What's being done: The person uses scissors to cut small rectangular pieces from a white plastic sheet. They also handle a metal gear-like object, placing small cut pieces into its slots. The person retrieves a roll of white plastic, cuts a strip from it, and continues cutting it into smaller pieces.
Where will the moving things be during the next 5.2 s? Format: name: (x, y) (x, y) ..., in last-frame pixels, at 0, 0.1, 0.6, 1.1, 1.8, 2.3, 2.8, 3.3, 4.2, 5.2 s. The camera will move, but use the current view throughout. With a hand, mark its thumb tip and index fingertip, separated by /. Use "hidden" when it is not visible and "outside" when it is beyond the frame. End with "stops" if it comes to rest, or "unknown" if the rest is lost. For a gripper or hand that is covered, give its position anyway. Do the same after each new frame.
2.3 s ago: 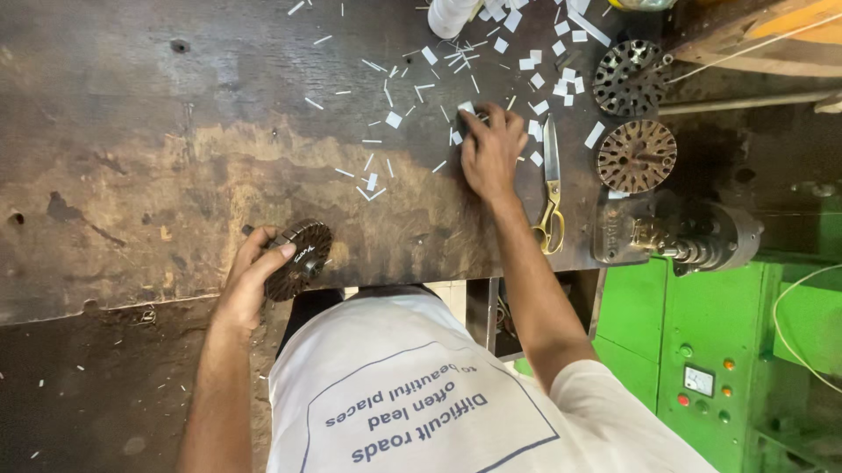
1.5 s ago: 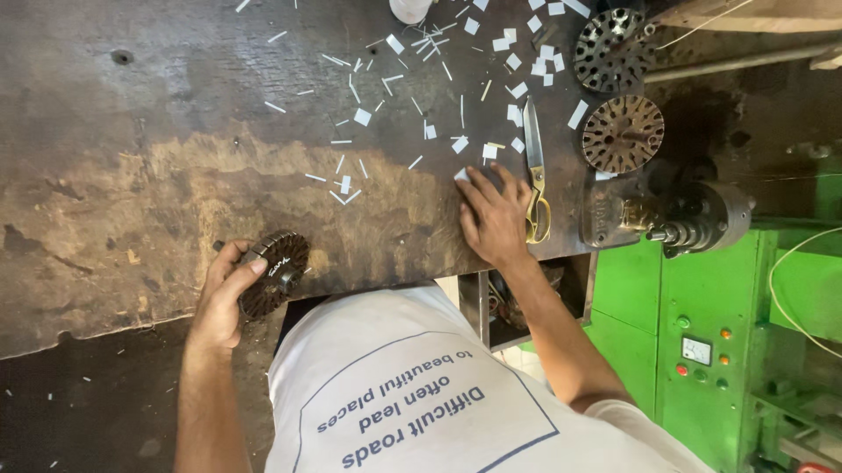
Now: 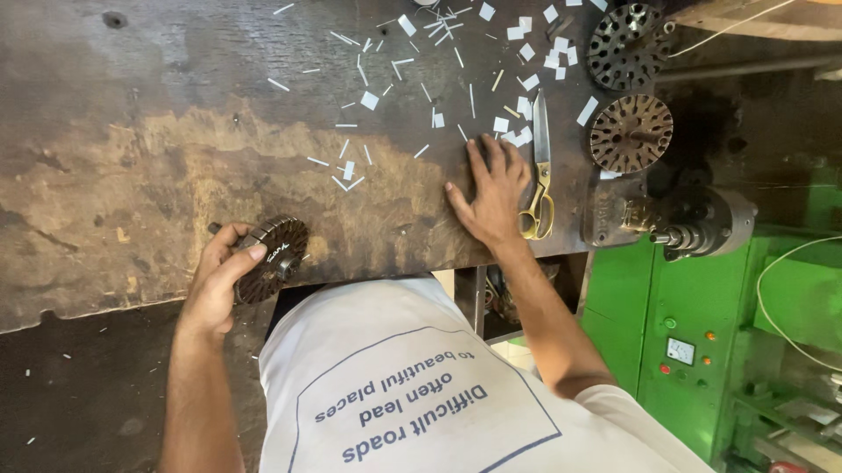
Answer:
dark slotted metal rotor with shaft and white marking: (271, 259) (272, 260) (271, 259) (269, 257) (265, 260) (265, 255) (259, 269) (189, 403) outside (249, 198)
thin white plastic offcuts: (399, 56) (399, 56) (399, 56) (399, 56) (395, 50) (366, 59) (346, 46) outside (111, 450) hidden
left hand: (257, 248)/(261, 232) (257, 251)/(262, 237) (259, 247)/(261, 233) (256, 248)/(259, 236) (252, 252)/(255, 236) (252, 246)/(254, 228) (236, 265)/(243, 239) (154, 440)/(173, 383) outside/(103, 445) (236, 173)/(247, 166)
right hand: (451, 185)/(475, 143) (457, 177)/(491, 139) (417, 181)/(433, 130) (398, 90)/(458, 39) (410, 42)/outside (373, 84)/(404, 9) (350, 110)/(399, 32) outside (146, 373)/(110, 371) outside

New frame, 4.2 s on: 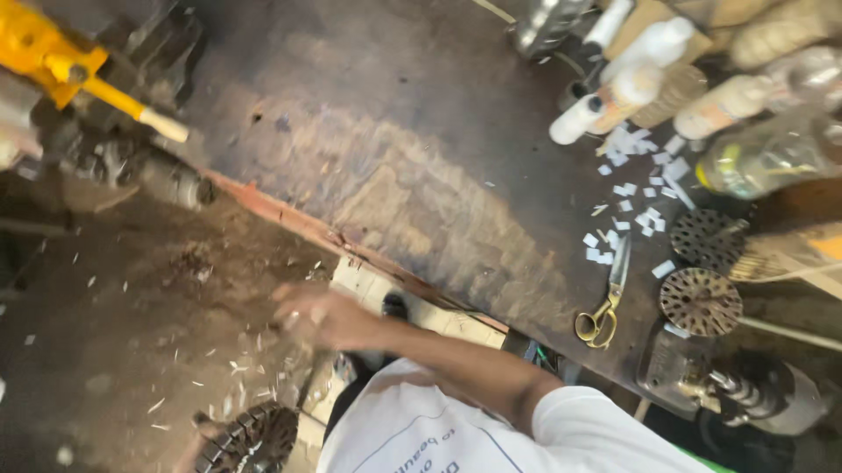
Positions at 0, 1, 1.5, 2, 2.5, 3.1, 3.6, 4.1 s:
dark slotted metal rotor with shaft and white marking: (250, 441) (439, 271) (462, 265) (458, 266) (449, 268) (458, 269) (459, 267) (480, 253)
small white plastic rectangle: hidden hidden hidden hidden hidden hidden (691, 261) (513, 254)
left hand: (212, 407)/(223, 375) (452, 251)/(442, 256) (470, 257)/(465, 240) (468, 257)/(463, 239) (458, 257)/(454, 242) (467, 255)/(462, 241) (469, 253)/(462, 246) (490, 252)/(485, 239)
right hand: (301, 338)/(286, 322) (644, 199)/(650, 193) (656, 208)/(668, 190) (651, 205)/(662, 197) (705, 237)/(722, 217) (677, 273)/(681, 258) (680, 263)/(687, 255) (509, 259)/(520, 248)

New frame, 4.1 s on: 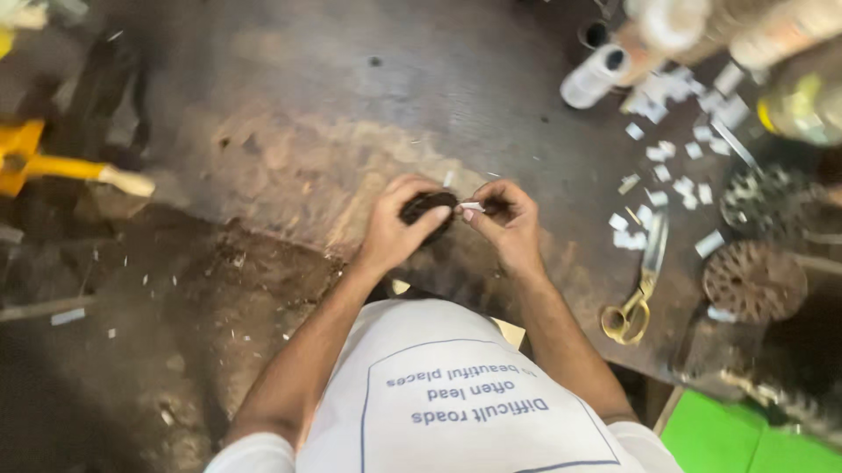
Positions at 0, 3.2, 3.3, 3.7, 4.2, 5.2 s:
dark slotted metal rotor with shaft and white marking: (429, 210) hidden hidden (396, 193) (429, 200) (429, 200)
small white plastic rectangle: (470, 206) hidden hidden hidden (429, 165) (452, 163)

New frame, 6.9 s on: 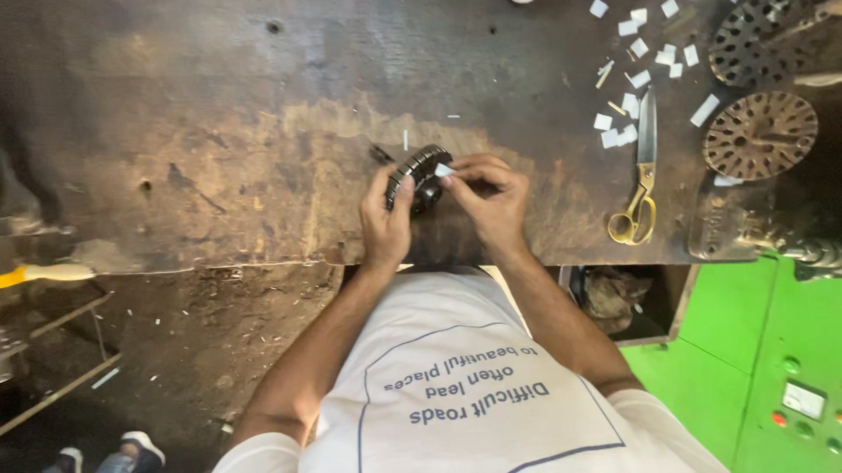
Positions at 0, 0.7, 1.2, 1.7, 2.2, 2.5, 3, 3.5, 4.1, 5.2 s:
dark slotted metal rotor with shaft and white marking: (420, 180) (430, 187) (436, 185) (440, 190) (418, 179) (418, 179) (418, 179) (418, 179) (418, 179) (425, 179)
gold-handled scissors: (645, 173) (645, 173) (645, 173) (645, 173) (645, 173) (638, 179) (577, 203) (458, 196) (461, 191) (519, 134)
small white plastic rectangle: (443, 171) (443, 170) (444, 171) (447, 173) (456, 178) (411, 128) (407, 125) (409, 129) (407, 129) (447, 164)
left hand: (408, 180)/(408, 166) (426, 185)/(423, 154) (425, 187)/(422, 156) (421, 185)/(410, 146) (441, 174)/(440, 151) (418, 133)/(415, 115) (407, 131)/(402, 111) (407, 136)/(402, 116) (409, 138)/(405, 118) (408, 178)/(411, 149)
right hand: (447, 182)/(451, 176) (444, 182)/(449, 176) (449, 175)/(480, 138) (455, 177)/(483, 144) (469, 180)/(482, 160) (622, 227)/(639, 207) (574, 234)/(565, 223) (458, 254)/(488, 246) (455, 246)/(488, 243) (454, 180)/(458, 165)

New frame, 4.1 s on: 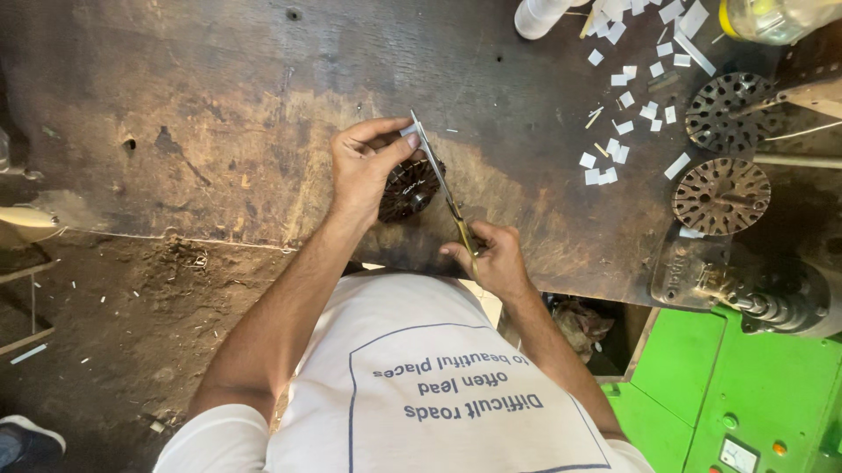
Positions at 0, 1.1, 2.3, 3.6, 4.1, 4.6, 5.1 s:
dark slotted metal rotor with shaft and white marking: (409, 189) (417, 185) (427, 196) (427, 201) (426, 200) (426, 191) (426, 166)
gold-handled scissors: (450, 201) (477, 142) stops
small white plastic rectangle: (412, 133) (445, 171) (431, 195) hidden hidden hidden (438, 151)
left hand: (413, 141)/(411, 122) (407, 179)/(412, 152) (427, 198)/(417, 181) (439, 207)/(418, 165) (438, 209)/(413, 164) (442, 199)/(419, 159) (426, 172)/(405, 104)
right hand: (442, 251)/(472, 252) (449, 187)/(455, 173) (449, 180)/(446, 168) (454, 191)/(455, 178) (461, 193)/(460, 179) (460, 183)/(459, 172) (459, 147)/(457, 141)

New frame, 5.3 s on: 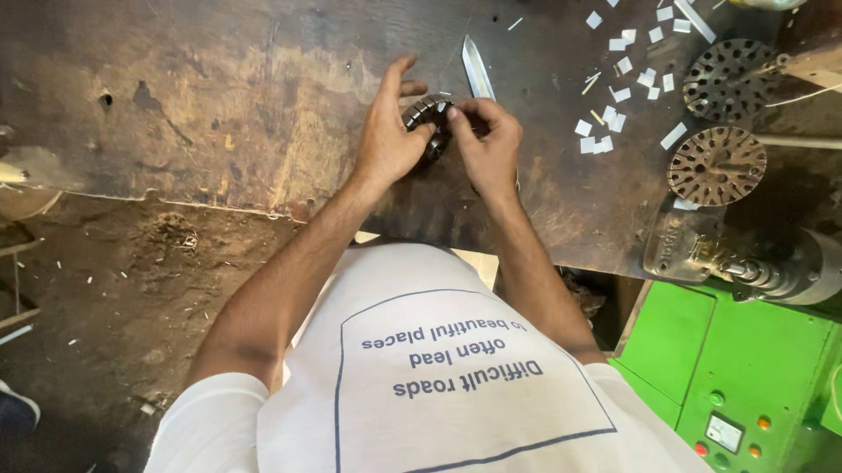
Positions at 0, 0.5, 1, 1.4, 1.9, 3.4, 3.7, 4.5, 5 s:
dark slotted metal rotor with shaft and white marking: (429, 126) (420, 117) (386, 145) stops
gold-handled scissors: (480, 85) (480, 85) (492, 104) (507, 138) (447, 166) (561, 129) (561, 129) (561, 129) (538, 124)
small white plastic rectangle: (443, 106) (427, 103) (408, 55) (392, 62) (351, 68) (312, 81) (396, 104) (449, 125) (453, 122)
left hand: (427, 129)/(410, 56) (428, 121)/(418, 53) (402, 58)/(406, 35) (376, 67)/(384, 44) (351, 73)/(346, 50) (322, 103)/(321, 79) (389, 113)/(391, 87) (449, 126)/(452, 103) (452, 125)/(458, 102)
right hand: (455, 109)/(458, 107) (445, 99)/(448, 97) (488, 152)/(496, 119) (498, 162)/(501, 176) (448, 205)/(457, 198) (398, 164)/(392, 111) (484, 304)/(473, 280) (458, 261)/(458, 235) (531, 168)/(546, 144)

